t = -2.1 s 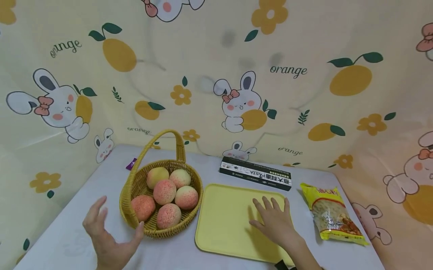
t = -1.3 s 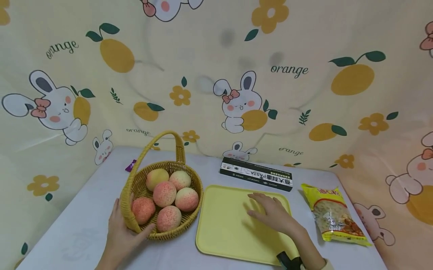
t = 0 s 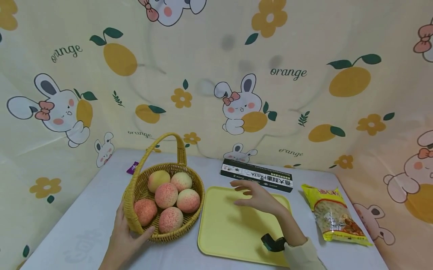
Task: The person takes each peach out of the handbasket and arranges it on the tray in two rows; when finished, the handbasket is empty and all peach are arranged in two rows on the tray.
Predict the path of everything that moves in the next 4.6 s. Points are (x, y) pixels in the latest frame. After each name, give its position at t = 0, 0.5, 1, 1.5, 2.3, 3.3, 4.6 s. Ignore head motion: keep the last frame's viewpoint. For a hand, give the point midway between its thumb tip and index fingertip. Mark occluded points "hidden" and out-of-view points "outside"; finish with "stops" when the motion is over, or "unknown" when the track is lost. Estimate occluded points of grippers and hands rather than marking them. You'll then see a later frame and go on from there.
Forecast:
pink peach: (166, 195) (166, 195) (166, 195) (166, 195) (165, 196) (165, 197) (194, 181)
right hand: (236, 193) (219, 188) (199, 185) (173, 187) (163, 193) (163, 198) (193, 178)

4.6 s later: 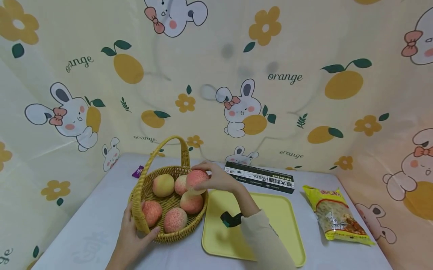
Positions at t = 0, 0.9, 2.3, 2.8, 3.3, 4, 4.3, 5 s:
pink peach: (197, 181) (227, 188) (224, 199) (223, 199) stops
right hand: (196, 179) (227, 184) (225, 195) (223, 196) (222, 198) (223, 196) (225, 194) (218, 184)

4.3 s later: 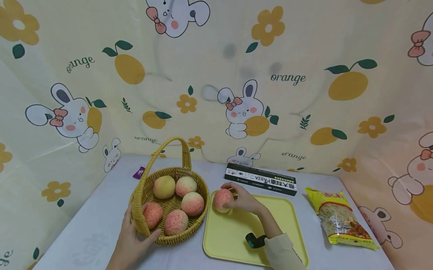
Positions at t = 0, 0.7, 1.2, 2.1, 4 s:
right hand: (226, 196) (220, 186) (201, 187) (186, 185) (187, 192)

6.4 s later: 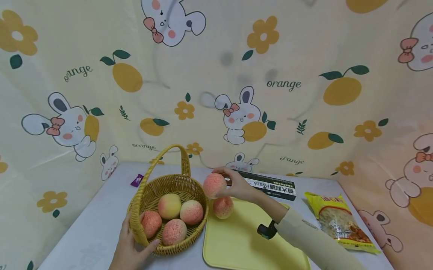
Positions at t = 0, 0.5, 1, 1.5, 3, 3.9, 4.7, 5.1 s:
pink and cream peach: (214, 185) (227, 188) (238, 189) (245, 195) (251, 210) stops
right hand: (217, 183) (229, 186) (241, 187) (247, 192) (253, 207) (254, 205) (243, 191) (231, 188)

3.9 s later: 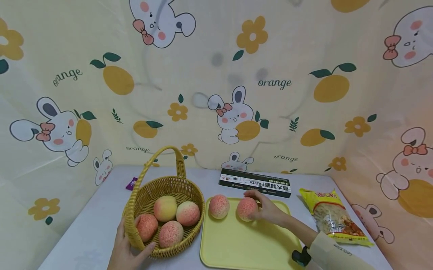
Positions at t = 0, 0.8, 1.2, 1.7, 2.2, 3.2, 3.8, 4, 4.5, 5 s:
right hand: (249, 204) (238, 190) (226, 187) (208, 191) (196, 193) (165, 202) (162, 204) (161, 205) (160, 208) (161, 213)

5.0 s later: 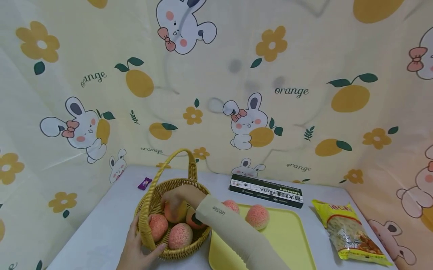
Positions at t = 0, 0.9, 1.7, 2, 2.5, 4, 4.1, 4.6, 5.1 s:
yellow peach with pink blush: (175, 210) (176, 210) (176, 208) (176, 204) (176, 197) (191, 194) (191, 194) (199, 192) (214, 189)
right hand: (172, 214) (172, 215) (171, 210) (172, 206) (173, 198) (190, 192) (191, 192) (198, 190) (214, 186)

